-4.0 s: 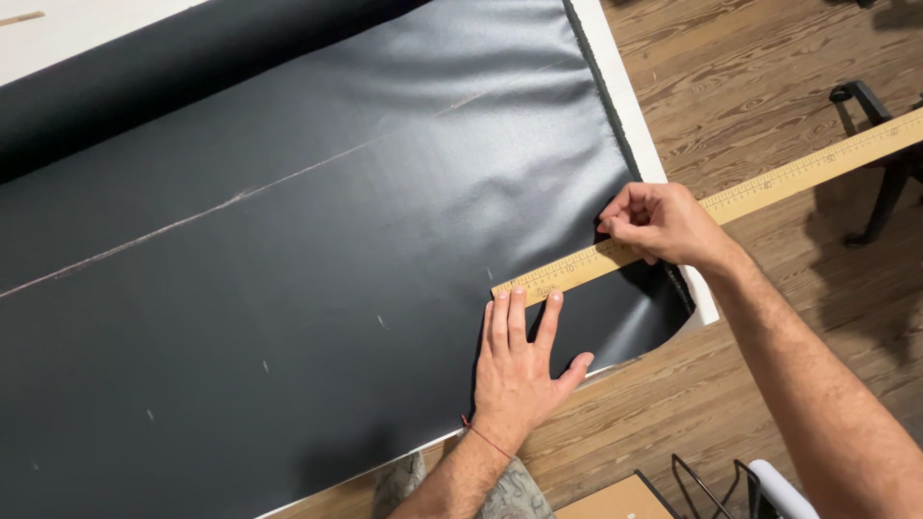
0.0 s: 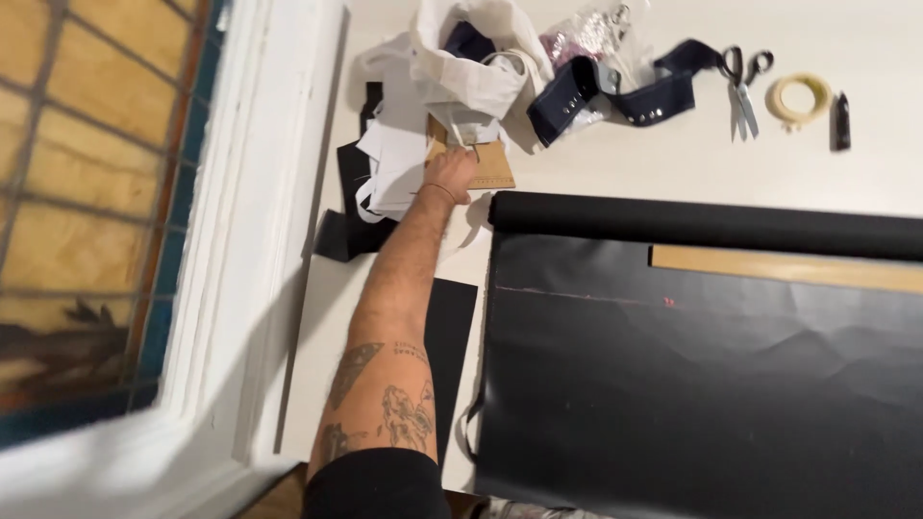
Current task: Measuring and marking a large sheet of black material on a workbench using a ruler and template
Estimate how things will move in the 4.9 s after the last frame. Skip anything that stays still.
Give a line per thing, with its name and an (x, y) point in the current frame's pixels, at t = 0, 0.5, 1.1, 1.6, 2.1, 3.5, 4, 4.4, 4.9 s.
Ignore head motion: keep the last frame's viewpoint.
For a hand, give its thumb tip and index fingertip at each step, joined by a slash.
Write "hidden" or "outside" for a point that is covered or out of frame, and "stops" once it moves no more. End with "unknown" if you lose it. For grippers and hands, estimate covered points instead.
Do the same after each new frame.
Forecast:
wooden triangular set square: (485, 163) (464, 143) (440, 270) (500, 391) outside (498, 388) (508, 330) (520, 359) (510, 376)
left hand: (471, 201)/(468, 159) (452, 172)/(444, 134) (462, 334)/(411, 293) outside outside (447, 474)/(441, 487) (472, 408)/(457, 394) (475, 431)/(458, 417) (471, 450)/(457, 425)

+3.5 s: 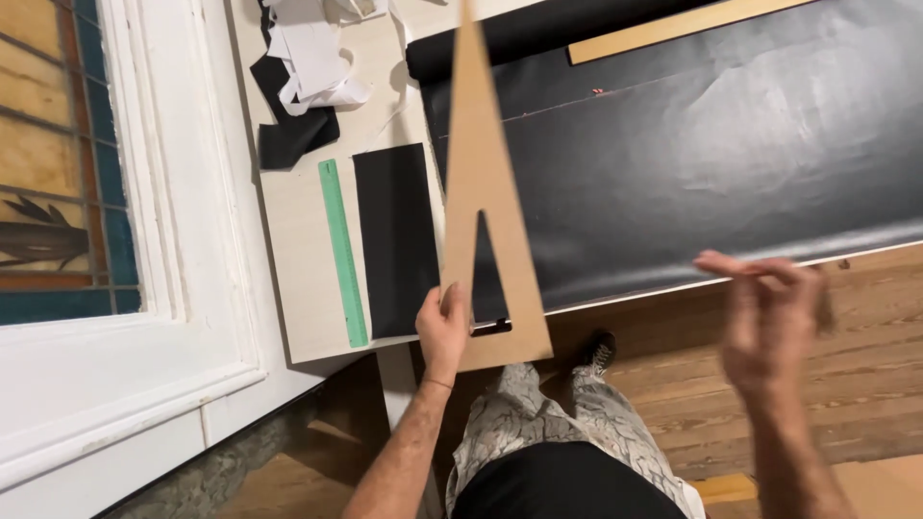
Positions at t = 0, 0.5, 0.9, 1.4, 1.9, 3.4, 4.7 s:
wooden triangular set square: (480, 195) (476, 154) (497, 183) (492, 198) (486, 156) (500, 172) (502, 174)
left hand: (459, 288)/(459, 307) (467, 237)/(450, 236) (478, 263)/(459, 257) (478, 276)/(459, 261) (471, 230)/(455, 216) (536, 291)/(499, 233) (539, 297)/(501, 233)
right hand: (739, 274)/(749, 272) (577, 305)/(573, 302) (576, 311)/(575, 308) (579, 318)/(576, 312) (578, 312)/(576, 308) (610, 283)/(609, 280) (610, 285)/(608, 282)

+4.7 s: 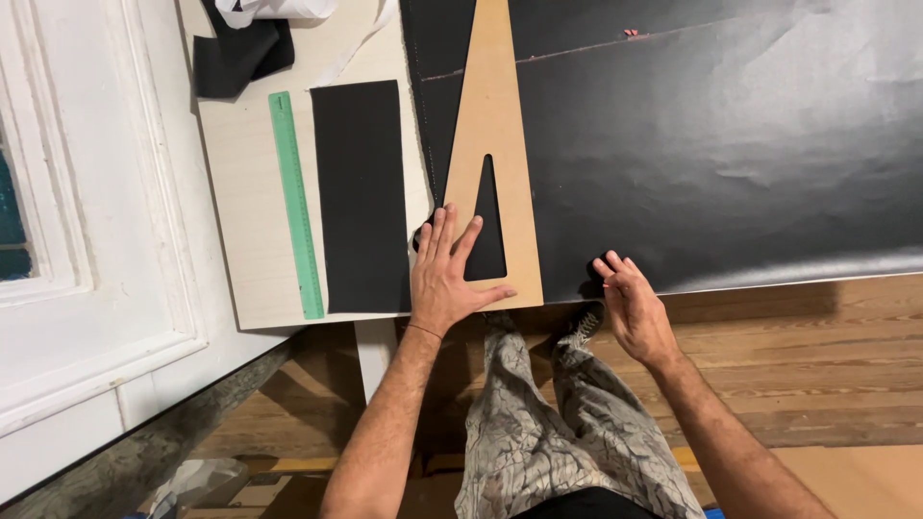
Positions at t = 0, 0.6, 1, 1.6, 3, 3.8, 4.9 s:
wooden triangular set square: (489, 138) (492, 138) (489, 138) (490, 137) (488, 135) (547, 137) (589, 125)
left hand: (518, 292)/(481, 214) (519, 292)/(481, 216) (518, 287)/(480, 214) (520, 293)/(481, 217) (516, 288)/(464, 209) (571, 301)/(527, 213) (620, 292)/(573, 202)
right hand: (603, 286)/(602, 283) (601, 286)/(600, 284) (599, 285)/(599, 282) (616, 239)/(617, 232) (558, 331)/(559, 343) (718, 291)/(719, 287) (725, 297)/(725, 291)

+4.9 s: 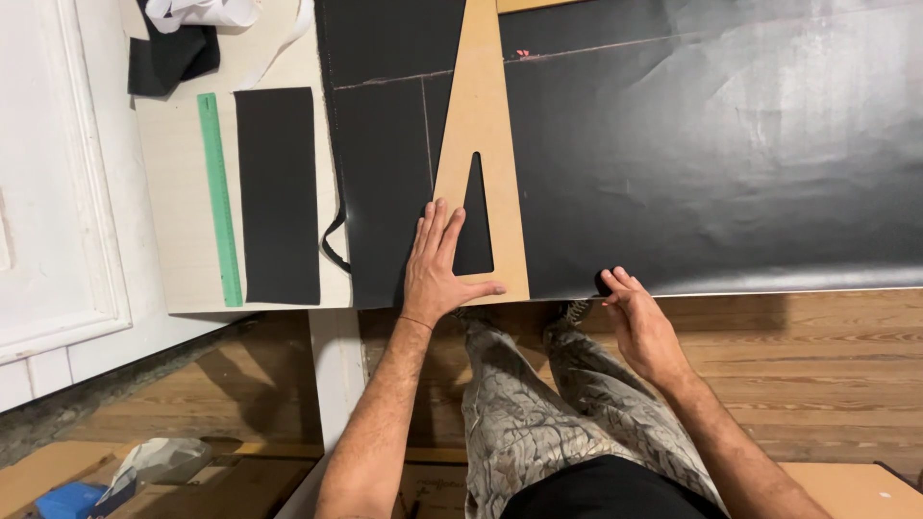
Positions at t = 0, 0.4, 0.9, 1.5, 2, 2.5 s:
wooden triangular set square: (477, 137) (483, 134) (502, 127) (499, 133) stops
left hand: (507, 295)/(462, 209) (510, 294)/(469, 207) (520, 286)/(484, 198) (519, 290)/(480, 205) stops

